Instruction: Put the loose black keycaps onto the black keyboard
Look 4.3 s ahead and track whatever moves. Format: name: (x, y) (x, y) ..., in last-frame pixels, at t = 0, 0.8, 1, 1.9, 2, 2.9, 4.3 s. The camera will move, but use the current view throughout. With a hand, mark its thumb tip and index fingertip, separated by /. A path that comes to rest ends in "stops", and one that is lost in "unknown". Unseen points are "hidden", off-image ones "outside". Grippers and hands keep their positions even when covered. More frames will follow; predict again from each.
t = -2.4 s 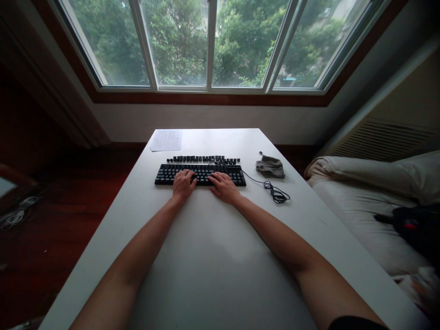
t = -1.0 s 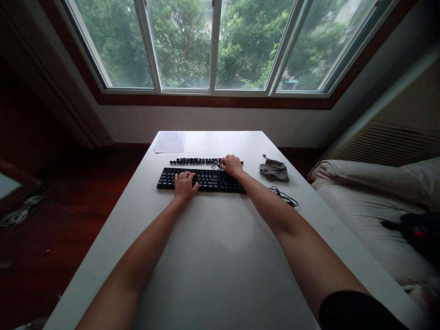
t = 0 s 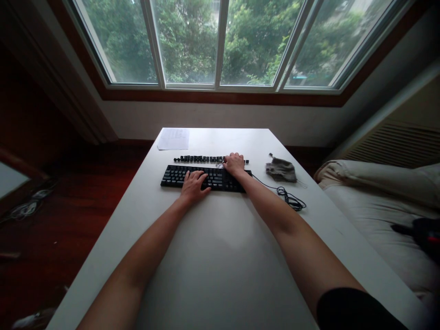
black keycap: (225, 161) (228, 169) (227, 170) (228, 168) (228, 167) (227, 173) hidden
right hand: (224, 163)/(225, 162) (230, 171)/(228, 168) (228, 172)/(227, 170) (230, 171)/(229, 167) (230, 169)/(229, 166) (228, 175)/(226, 173) (234, 167)/(232, 167)

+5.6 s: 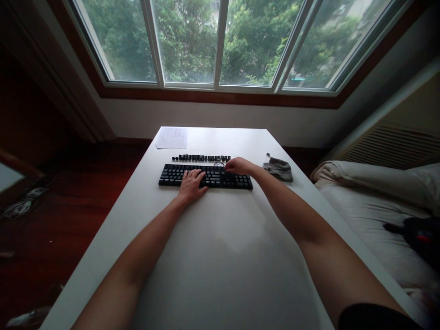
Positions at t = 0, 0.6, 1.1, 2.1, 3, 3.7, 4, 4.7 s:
black keycap: hidden hidden hidden hidden (230, 160) (228, 160) (229, 164) (231, 170)
right hand: (229, 171)/(226, 172) (228, 173)/(227, 174) (227, 174)/(226, 173) (215, 187)/(221, 170) (230, 163)/(230, 162) (230, 163)/(230, 162) (231, 165)/(230, 164) (232, 173)/(230, 173)

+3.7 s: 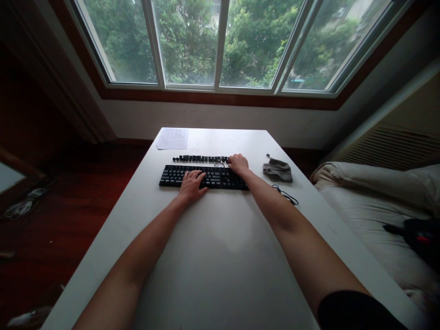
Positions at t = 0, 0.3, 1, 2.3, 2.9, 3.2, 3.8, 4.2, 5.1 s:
black keycap: (229, 161) (230, 166) (231, 171) hidden hidden hidden hidden hidden hidden
right hand: (231, 164)/(230, 163) (231, 166)/(231, 165) (232, 174)/(230, 174) (222, 186)/(225, 172) (222, 186)/(226, 173) (222, 186)/(225, 174) (235, 163)/(235, 162) (233, 165)/(233, 162) (239, 174)/(237, 173)

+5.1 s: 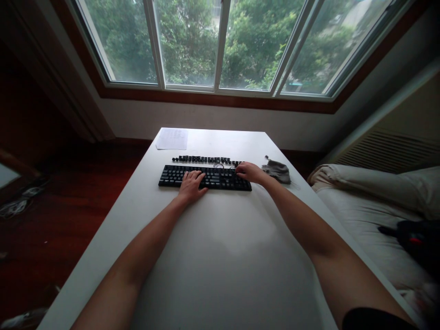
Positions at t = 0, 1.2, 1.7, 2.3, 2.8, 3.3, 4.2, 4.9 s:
right hand: (238, 174)/(236, 174) (230, 186)/(231, 174) unknown

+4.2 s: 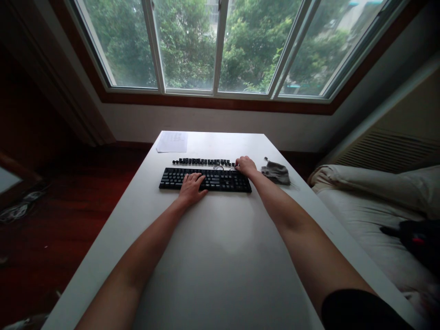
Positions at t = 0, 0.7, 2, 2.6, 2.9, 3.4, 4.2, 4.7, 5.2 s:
black keycap: (236, 165) (236, 167) (234, 173) (231, 175) (234, 174) hidden hidden hidden hidden
right hand: (237, 168)/(237, 167) (239, 166)/(238, 165) (234, 177)/(235, 173) (232, 179)/(231, 174) (236, 177)/(234, 174) (243, 177)/(240, 175) (241, 177)/(239, 172) (228, 185)/(232, 173) (230, 181)/(233, 173)

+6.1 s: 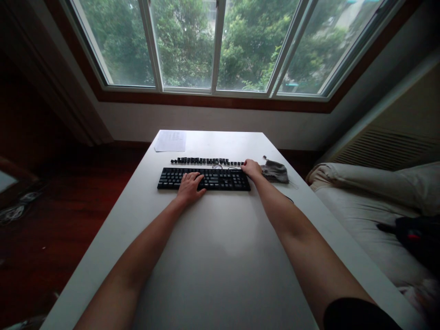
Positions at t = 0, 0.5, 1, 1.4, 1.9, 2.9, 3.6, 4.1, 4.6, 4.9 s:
black keycap: (243, 164) (247, 167) (245, 168) (243, 170) (245, 171) (242, 174) (242, 173) (242, 173) hidden hidden
right hand: (243, 167)/(244, 166) (248, 165)/(248, 165) (244, 170)/(244, 165) (242, 172)/(242, 168) (246, 171)/(244, 168) (242, 176)/(239, 175) (245, 177)/(240, 175) (243, 177)/(239, 176) (247, 169)/(245, 171) (241, 166)/(242, 170)

